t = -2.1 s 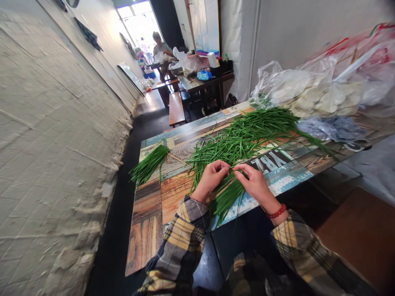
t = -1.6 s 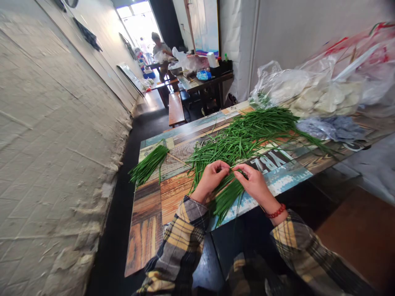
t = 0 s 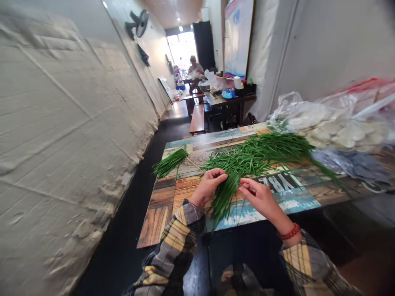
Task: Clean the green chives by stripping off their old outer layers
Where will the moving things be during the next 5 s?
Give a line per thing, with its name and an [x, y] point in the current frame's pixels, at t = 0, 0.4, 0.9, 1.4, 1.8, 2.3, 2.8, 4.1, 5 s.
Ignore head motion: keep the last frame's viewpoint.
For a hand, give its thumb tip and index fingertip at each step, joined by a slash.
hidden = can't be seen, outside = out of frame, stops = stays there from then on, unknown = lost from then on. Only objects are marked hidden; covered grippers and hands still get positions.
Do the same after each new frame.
bunch of green chives on a bamboo skewer: [225, 194] [223, 191] [241, 201] [257, 203] [261, 209] [264, 204] [259, 234] [243, 209] [241, 206]
left hand: [230, 177]/[227, 180] [219, 180]/[220, 179] [241, 188]/[239, 186] [269, 185]/[271, 179] [273, 190]/[274, 189] [284, 216]/[278, 203] [277, 248]/[270, 237] [235, 172]/[236, 173] [234, 166]/[236, 160]
right hand: [241, 187]/[238, 182] [240, 179]/[237, 180] [255, 179]/[253, 183] [280, 179]/[273, 182] [284, 183]/[277, 190] [284, 187]/[278, 189] [259, 208]/[256, 206] [252, 186]/[251, 191] [253, 184]/[252, 189]

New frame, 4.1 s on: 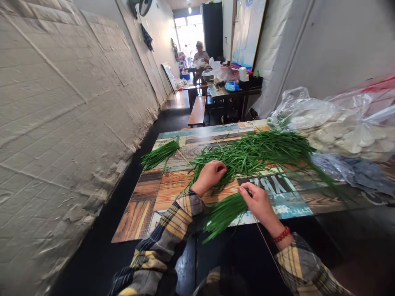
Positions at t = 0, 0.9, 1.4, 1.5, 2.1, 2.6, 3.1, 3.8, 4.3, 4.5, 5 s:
bunch of green chives on a bamboo skewer: [226, 211] [225, 207] [233, 206] [232, 207] [224, 209] [210, 187] [215, 184] stops
single green chive stalk: hidden hidden hidden hidden [212, 184] [202, 179] [208, 177] stops
left hand: [224, 170]/[225, 172] [223, 164]/[227, 158] [245, 172]/[243, 172] [244, 169]/[243, 171] [219, 169]/[222, 169] [209, 161]/[212, 162] [214, 162]/[215, 165] stops
right hand: [240, 188]/[239, 193] [241, 186]/[239, 191] [242, 187]/[240, 192] [243, 188]/[241, 192] [237, 188]/[236, 191] [216, 168]/[217, 173] [219, 167]/[217, 169] stops

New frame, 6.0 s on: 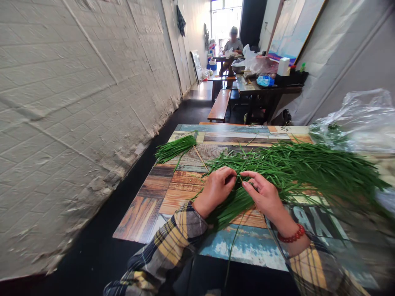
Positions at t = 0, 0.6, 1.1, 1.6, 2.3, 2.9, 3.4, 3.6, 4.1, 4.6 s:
bunch of green chives on a bamboo skewer: [232, 205] [235, 207] [234, 212] [236, 209] [237, 204] [235, 209] [236, 208] [234, 206] [240, 203] [237, 208]
single green chive stalk: hidden hidden hidden [226, 186] [225, 187] [227, 191] [219, 187] [218, 184] [227, 193] [235, 195]
left hand: [234, 178]/[238, 179] [240, 185]/[245, 187] [228, 176]/[230, 176] [232, 175]/[233, 178] [234, 175]/[232, 180] [239, 178]/[238, 180] [229, 167]/[226, 169] [228, 166]/[225, 168] [234, 176]/[236, 177] [243, 183]/[247, 178]
right hand: [243, 183]/[241, 176] [247, 183]/[246, 181] [247, 192]/[247, 193] [248, 189]/[247, 190] [253, 186]/[249, 183] [248, 190]/[243, 187] [249, 189]/[244, 184] [248, 188]/[243, 184] [257, 182]/[251, 178] [250, 185]/[245, 180]

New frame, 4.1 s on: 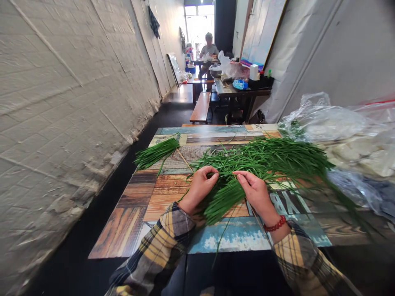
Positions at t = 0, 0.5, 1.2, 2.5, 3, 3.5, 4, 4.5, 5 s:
bunch of green chives on a bamboo skewer: [225, 198] [222, 203] [222, 203] [222, 203] [223, 200] [229, 205] [241, 215] [242, 215] [231, 219]
single green chive stalk: [212, 191] [219, 192] [218, 191] [221, 189] hidden hidden hidden hidden hidden
single green chive stalk: hidden hidden hidden hidden hidden hidden hidden [237, 169] [197, 187]
left hand: [218, 174]/[219, 175] [226, 180]/[229, 175] [226, 177]/[227, 179] [224, 178]/[228, 179] [228, 180]/[231, 181] [221, 170]/[221, 168] [252, 161]/[253, 161] [247, 161]/[246, 164] [214, 169]/[214, 170]
right hand: [238, 177]/[232, 174] [232, 180]/[228, 177] [233, 181]/[228, 178] [233, 180]/[228, 176] [234, 178]/[230, 171] [245, 184]/[242, 184] [261, 194]/[255, 193] [262, 194]/[255, 193] [255, 201]/[248, 195]

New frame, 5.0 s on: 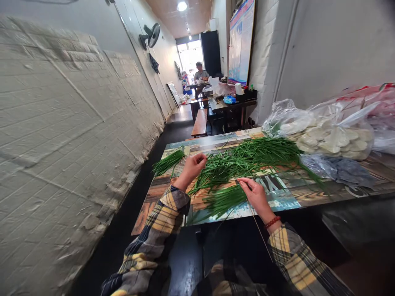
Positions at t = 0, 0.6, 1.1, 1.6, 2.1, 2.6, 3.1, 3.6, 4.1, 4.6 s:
bunch of green chives on a bamboo skewer: [226, 198] [225, 204] [225, 205] [224, 206] [224, 206] [225, 206] [226, 206] [223, 205] [227, 202] [221, 207]
single green chive stalk: [199, 176] [218, 196] [220, 196] [220, 197] [221, 196] [222, 197] hidden hidden hidden hidden
left hand: [209, 163]/[209, 164] [226, 184]/[226, 188] [227, 185]/[228, 186] [227, 185]/[228, 186] [226, 185]/[229, 185] [226, 186]/[229, 185] [226, 188]/[229, 188] [217, 178]/[220, 179] [227, 177]/[228, 178] [218, 166]/[215, 168]
right hand: [241, 183]/[237, 180] [232, 189]/[228, 186] [233, 189]/[228, 186] [233, 189]/[229, 186] [233, 189]/[229, 187] [233, 189]/[231, 180] [233, 189]/[231, 185] stops

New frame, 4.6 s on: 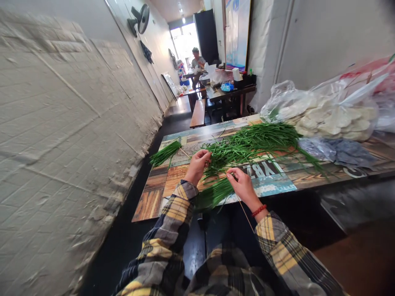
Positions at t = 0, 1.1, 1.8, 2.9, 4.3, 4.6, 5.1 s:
single green chive stalk: [205, 169] [198, 168] [191, 166] [209, 180] [211, 183] stops
left hand: [212, 154]/[209, 155] [204, 154]/[206, 154] [191, 146]/[191, 147] [217, 166]/[216, 167] [222, 172]/[222, 172] stops

